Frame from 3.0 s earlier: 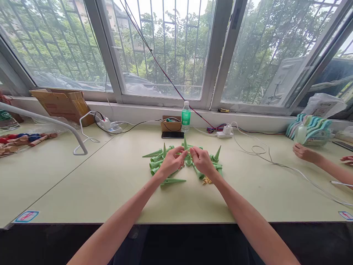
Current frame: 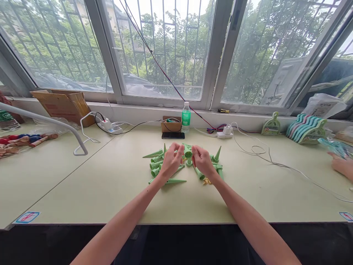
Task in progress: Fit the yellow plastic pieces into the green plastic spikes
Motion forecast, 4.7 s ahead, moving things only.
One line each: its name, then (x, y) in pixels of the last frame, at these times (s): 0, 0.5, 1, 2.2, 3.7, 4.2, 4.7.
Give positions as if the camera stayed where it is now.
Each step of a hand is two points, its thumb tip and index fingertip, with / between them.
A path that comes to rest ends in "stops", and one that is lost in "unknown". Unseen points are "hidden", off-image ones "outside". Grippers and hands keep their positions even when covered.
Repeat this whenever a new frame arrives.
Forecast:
left hand: (185, 147)/(183, 152) (189, 150)/(187, 154) (190, 152)/(186, 153) (190, 153)/(186, 155) (189, 151)/(187, 158) (188, 151)/(185, 161) (188, 151)/(185, 161)
right hand: (192, 147)/(195, 158) (190, 149)/(193, 157) (190, 150)/(194, 157) (191, 150)/(195, 159) (186, 154)/(193, 160) stops

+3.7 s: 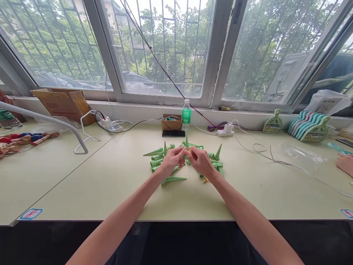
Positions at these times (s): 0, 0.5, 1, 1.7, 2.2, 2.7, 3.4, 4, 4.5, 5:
green plastic spike: (186, 144) (187, 145) (188, 145) (188, 145) (188, 145) (187, 145) (187, 146) (185, 145) (189, 150) (187, 156)
left hand: (189, 149)/(187, 156) (189, 149)/(186, 159) (189, 149)/(186, 159) (189, 148)/(185, 159) (190, 150)/(187, 159) (190, 151)/(186, 161) (187, 147)/(184, 159) (190, 150)/(189, 151) (192, 155)/(190, 155) (192, 159)/(190, 157)
right hand: (186, 152)/(194, 158) (187, 153)/(193, 160) (187, 154)/(193, 160) (183, 155)/(192, 158) (183, 155)/(193, 159) (182, 156)/(192, 160) (182, 156)/(191, 159) (189, 149)/(192, 156) (195, 145)/(194, 152) (195, 146)/(190, 149)

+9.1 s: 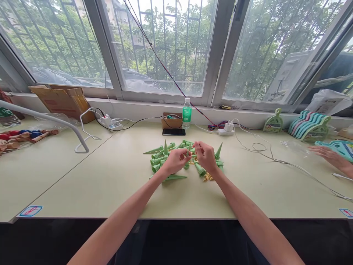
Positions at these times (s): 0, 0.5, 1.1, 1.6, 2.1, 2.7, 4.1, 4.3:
left hand: (191, 156)/(191, 159) (192, 164)/(189, 166) (190, 163)/(184, 165) (190, 162)/(186, 165) (191, 161)/(189, 165) (190, 160)/(187, 165) (183, 144)/(185, 153) (184, 144)/(184, 153)

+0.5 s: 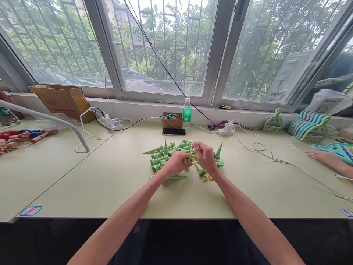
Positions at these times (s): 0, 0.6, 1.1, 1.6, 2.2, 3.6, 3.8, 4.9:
left hand: (192, 164)/(189, 165) (190, 163)/(184, 164) (190, 162)/(186, 165) (191, 161)/(189, 165) (190, 160)/(187, 165) (183, 144)/(184, 153) (184, 144)/(184, 152) (181, 158)/(178, 162)
right hand: (195, 144)/(193, 151) (193, 144)/(192, 153) (194, 144)/(192, 152) (199, 141)/(198, 149) (199, 143)/(200, 149) (194, 150)/(192, 149) (194, 150)/(192, 148) (195, 150)/(194, 152)

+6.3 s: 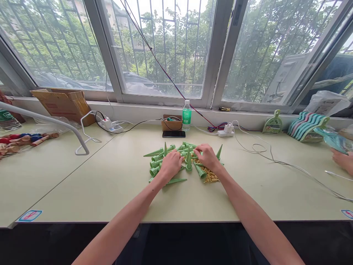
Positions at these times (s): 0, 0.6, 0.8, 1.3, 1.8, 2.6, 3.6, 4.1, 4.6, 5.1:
green plastic spike: (189, 163) (189, 163) (189, 163) (189, 163) (189, 163) (189, 163) (189, 163) (189, 163) (190, 164) (186, 153)
left hand: (182, 156)/(180, 162) (185, 146)/(184, 152) (187, 145)/(185, 151) (187, 146)/(187, 152) (190, 148)/(186, 156) (189, 149)/(185, 156) (188, 146)/(184, 154) (190, 150)/(189, 159) (193, 166)/(186, 169) (191, 158)/(187, 161)
right hand: (195, 150)/(194, 154) (194, 147)/(191, 147) (189, 151)/(188, 146) (186, 154)/(185, 149) (187, 153)/(187, 151) (187, 153)/(185, 144) (192, 148)/(188, 149) (198, 143)/(196, 144) stops

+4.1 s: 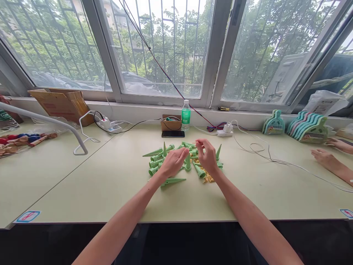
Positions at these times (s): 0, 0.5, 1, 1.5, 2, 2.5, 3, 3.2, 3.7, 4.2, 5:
green plastic spike: (188, 163) (189, 163) (185, 152) (178, 147) (179, 148) stops
left hand: (189, 150)/(189, 159) (192, 166)/(185, 169) (190, 158)/(186, 161) (183, 149)/(182, 151) (184, 150)/(184, 152) (185, 150)/(185, 150) (185, 150)/(185, 148) (185, 150)/(185, 149) (188, 154)/(187, 152) (189, 154)/(188, 153) (190, 152)/(186, 154)
right hand: (198, 143)/(195, 143) (198, 143)/(195, 143) (197, 143)/(194, 144) (194, 145)/(192, 149) (191, 148)/(189, 151) (190, 149)/(187, 151) (189, 150)/(186, 152) (189, 150)/(186, 152) (189, 149)/(188, 153) (189, 148)/(195, 158) (190, 148)/(192, 157)

